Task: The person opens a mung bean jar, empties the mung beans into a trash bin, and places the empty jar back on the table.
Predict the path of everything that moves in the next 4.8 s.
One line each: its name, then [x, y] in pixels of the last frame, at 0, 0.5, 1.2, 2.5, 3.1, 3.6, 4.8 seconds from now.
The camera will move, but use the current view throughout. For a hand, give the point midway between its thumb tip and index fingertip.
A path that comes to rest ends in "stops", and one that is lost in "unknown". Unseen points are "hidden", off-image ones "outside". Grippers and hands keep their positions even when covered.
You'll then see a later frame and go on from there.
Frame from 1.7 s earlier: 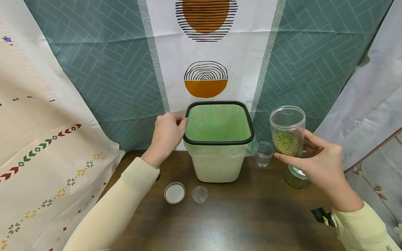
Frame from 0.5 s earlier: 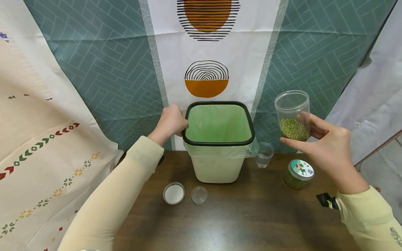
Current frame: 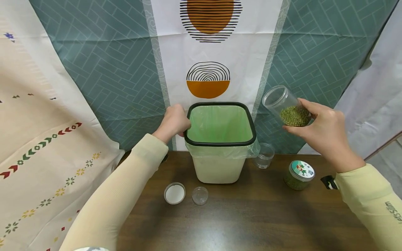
tall clear plastic jar: [286, 107] [285, 94] [277, 88] [265, 97] [262, 98] stops
right hand: [291, 114] [292, 97] [286, 87] [276, 93] [274, 95] [272, 95] [270, 96]

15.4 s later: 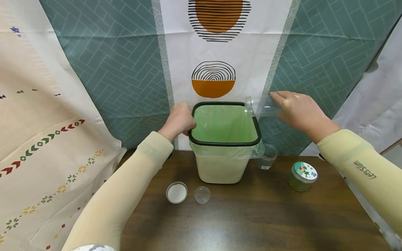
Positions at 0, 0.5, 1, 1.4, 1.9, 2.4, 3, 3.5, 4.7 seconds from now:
tall clear plastic jar: [264, 107] [286, 104] [265, 107] [251, 114] [274, 101] [327, 104] [330, 120] [337, 138] [327, 165]
right hand: [274, 104] [287, 112] [275, 103] [261, 103] [278, 109] [322, 116] [327, 130] [329, 149] [325, 173]

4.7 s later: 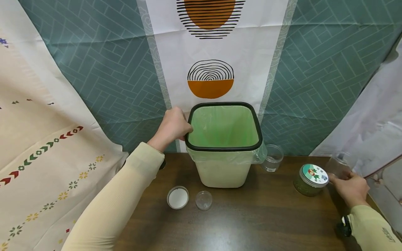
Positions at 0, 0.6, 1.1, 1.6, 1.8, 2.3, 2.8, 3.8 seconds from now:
left hand: [183, 129] [182, 128] [184, 129] [189, 132] [186, 130] [183, 125] [201, 155] [231, 204]
right hand: [337, 176] [338, 178] [341, 179] [351, 172] [355, 170] [344, 153] [317, 146] [320, 154]

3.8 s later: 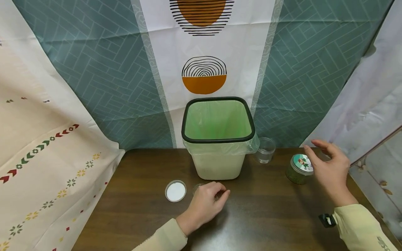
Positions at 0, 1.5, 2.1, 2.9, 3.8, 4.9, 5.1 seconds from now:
short mung bean jar with picture lid: [299, 169] [300, 170] [272, 178] [238, 187] [231, 191] [236, 185] [235, 185]
left hand: [226, 194] [226, 202] [222, 189] [235, 186] [231, 187] [231, 181] [231, 181]
right hand: [308, 145] [299, 168] [269, 176] [239, 188] [233, 196] [238, 189] [237, 190]

